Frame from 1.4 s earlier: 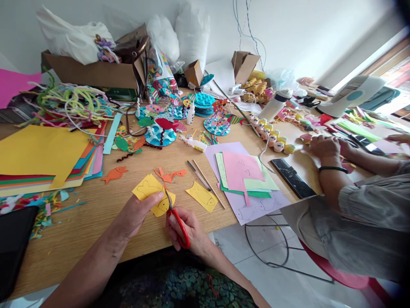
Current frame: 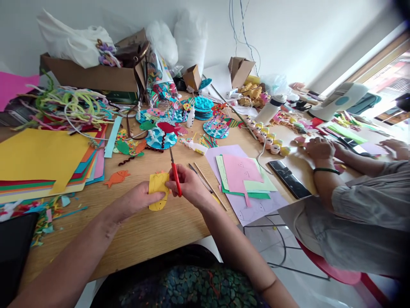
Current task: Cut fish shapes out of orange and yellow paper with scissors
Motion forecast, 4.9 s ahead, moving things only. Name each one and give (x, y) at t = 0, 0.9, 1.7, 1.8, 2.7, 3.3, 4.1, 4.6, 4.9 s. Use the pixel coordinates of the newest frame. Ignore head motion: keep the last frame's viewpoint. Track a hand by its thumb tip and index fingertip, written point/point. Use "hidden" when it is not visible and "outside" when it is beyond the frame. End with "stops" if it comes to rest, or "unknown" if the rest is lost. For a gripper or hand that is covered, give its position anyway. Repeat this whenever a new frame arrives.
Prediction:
red-handled scissors: (176, 175) (174, 176) (167, 216) (167, 216) (167, 215) (169, 216) stops
yellow paper with fish drawing: (158, 190) (150, 178) (148, 175) (149, 175) (151, 178) (154, 179) (157, 181) stops
left hand: (167, 195)/(167, 191) (147, 186)/(147, 194) (147, 183)/(148, 184) (148, 183)/(149, 185) (150, 187)/(151, 187) (153, 187)/(153, 188) (155, 186)/(157, 186) stops
right hand: (161, 184)/(170, 177) (156, 182)/(164, 178) (159, 216)/(165, 229) (158, 213)/(164, 226) (157, 213)/(163, 225) (159, 213)/(168, 226) (161, 214)/(170, 227) (162, 215)/(172, 227) (163, 215)/(174, 229)

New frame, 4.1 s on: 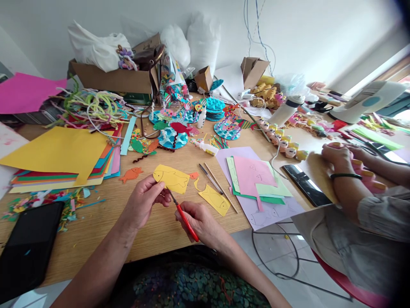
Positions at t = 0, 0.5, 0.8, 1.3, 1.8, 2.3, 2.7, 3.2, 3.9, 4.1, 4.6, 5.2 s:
red-handled scissors: (182, 214) (182, 214) (183, 214) (185, 215) (187, 213) (188, 213) (187, 211) (188, 212) stops
yellow paper with fish drawing: (171, 179) (172, 180) (173, 181) (170, 185) (167, 179) (166, 183) (165, 182) (166, 183) (170, 186) (170, 186) (170, 186) (173, 189)
left hand: (169, 183)/(170, 184) (170, 185)/(171, 185) (170, 186)/(171, 187) (169, 182)/(165, 182) (171, 187)/(167, 180) (176, 186)/(172, 187) (175, 186)/(171, 186) (175, 186)/(170, 189) (180, 188)/(178, 189) stops
right hand: (174, 211)/(182, 225) (174, 212)/(183, 225) (176, 212)/(186, 226) (180, 212)/(191, 224) (180, 210)/(181, 222) (180, 211)/(181, 223) (179, 210)/(180, 222) (180, 209)/(180, 221) (183, 208)/(179, 220) (183, 209)/(180, 221) stops

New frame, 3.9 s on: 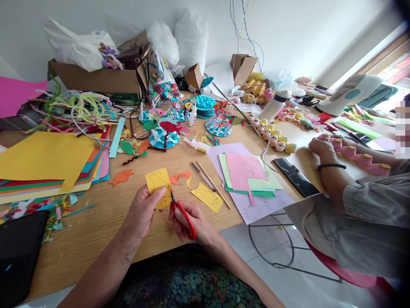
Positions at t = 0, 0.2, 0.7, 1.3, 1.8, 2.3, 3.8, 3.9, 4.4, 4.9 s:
yellow paper with fish drawing: (160, 187) (159, 187) (160, 187) (163, 189) (161, 190) (160, 191) (160, 194) stops
right hand: (173, 208)/(171, 220) (172, 209)/(172, 221) (172, 209)/(175, 222) (173, 209)/(174, 221) (172, 211)/(178, 224) stops

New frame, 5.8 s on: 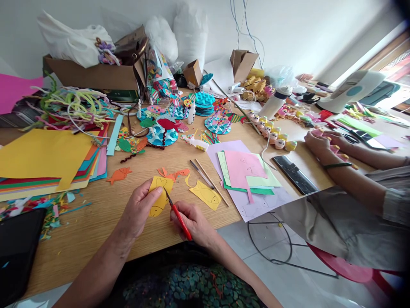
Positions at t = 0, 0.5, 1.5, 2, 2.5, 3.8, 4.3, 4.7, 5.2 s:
red-handled scissors: (177, 214) (176, 214) (181, 215) (184, 223) (185, 223) (187, 225) stops
yellow paper with fish drawing: (159, 195) (158, 197) (164, 196) (170, 198) (171, 198) (177, 198) (177, 201) (176, 203) (173, 205)
left hand: (164, 188)/(168, 188) (163, 186)/(160, 189) (169, 187)/(169, 185) (173, 189)/(172, 190) (173, 190)/(172, 191) (171, 188)/(170, 195) (172, 188)/(171, 196) (174, 190)/(170, 197) (171, 188)/(167, 197)
right hand: (169, 211)/(175, 223) (167, 214)/(174, 224) (171, 208)/(166, 220) (172, 206)/(161, 218) (173, 206)/(163, 218) (174, 207)/(167, 221) (174, 208)/(167, 225) (175, 209)/(167, 224) (173, 209)/(164, 222)

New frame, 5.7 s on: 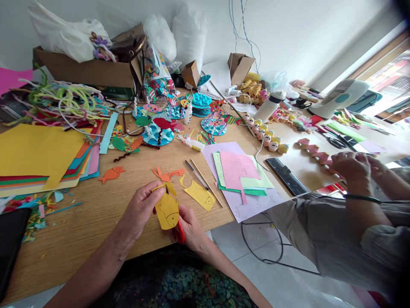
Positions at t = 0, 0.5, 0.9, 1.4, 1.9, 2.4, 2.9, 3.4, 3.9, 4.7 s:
red-handled scissors: (179, 227) (178, 221) (175, 217) (174, 217) (174, 218) (175, 219) (175, 220) (176, 220) (176, 208) (155, 213)
yellow paper with fish drawing: (167, 208) (163, 209) (157, 212) (155, 214) (153, 217) (150, 218) (145, 219) (141, 219) (145, 196) (124, 187)
left hand: (167, 190)/(162, 199) (165, 191)/(161, 200) (164, 192)/(158, 202) (164, 193)/(158, 202) (163, 196)/(159, 204) (164, 196)/(160, 203) (162, 198)/(155, 205) (156, 199)/(154, 198) (157, 184)/(159, 192) (141, 183)/(141, 186)
right hand: (166, 209)/(157, 220) (166, 211)/(164, 224) (165, 212)/(170, 227) (163, 217)/(171, 227) (164, 217)/(171, 229) (164, 218)/(171, 229) (165, 219)/(175, 230) (167, 217)/(177, 230) (167, 204)/(175, 218) (144, 206)/(145, 220)

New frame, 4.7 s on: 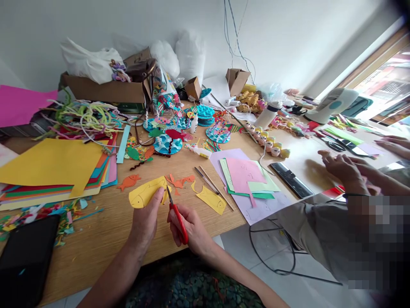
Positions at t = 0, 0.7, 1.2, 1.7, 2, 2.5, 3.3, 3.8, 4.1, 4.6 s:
red-handled scissors: (177, 216) (183, 215) (185, 214) (186, 214) (187, 214) (187, 216) stops
yellow paper with fish drawing: (147, 192) (154, 191) (156, 192) (158, 192) (158, 193) (157, 188) stops
left hand: (162, 188)/(161, 191) (171, 186)/(165, 187) (174, 188)/(168, 188) (174, 188)/(168, 187) (176, 188)/(171, 186) (173, 188)/(169, 186) (173, 191)/(170, 187) (173, 192)/(169, 187) (173, 192)/(169, 188) (163, 186)/(164, 182)
right hand: (168, 208)/(167, 223) (174, 209)/(179, 222) (176, 209)/(181, 221) (176, 210)/(181, 222) (177, 210)/(183, 222) (179, 211)/(185, 224) (178, 215)/(188, 226) (177, 216)/(185, 229) (178, 216)/(186, 228) (180, 215)/(191, 226)

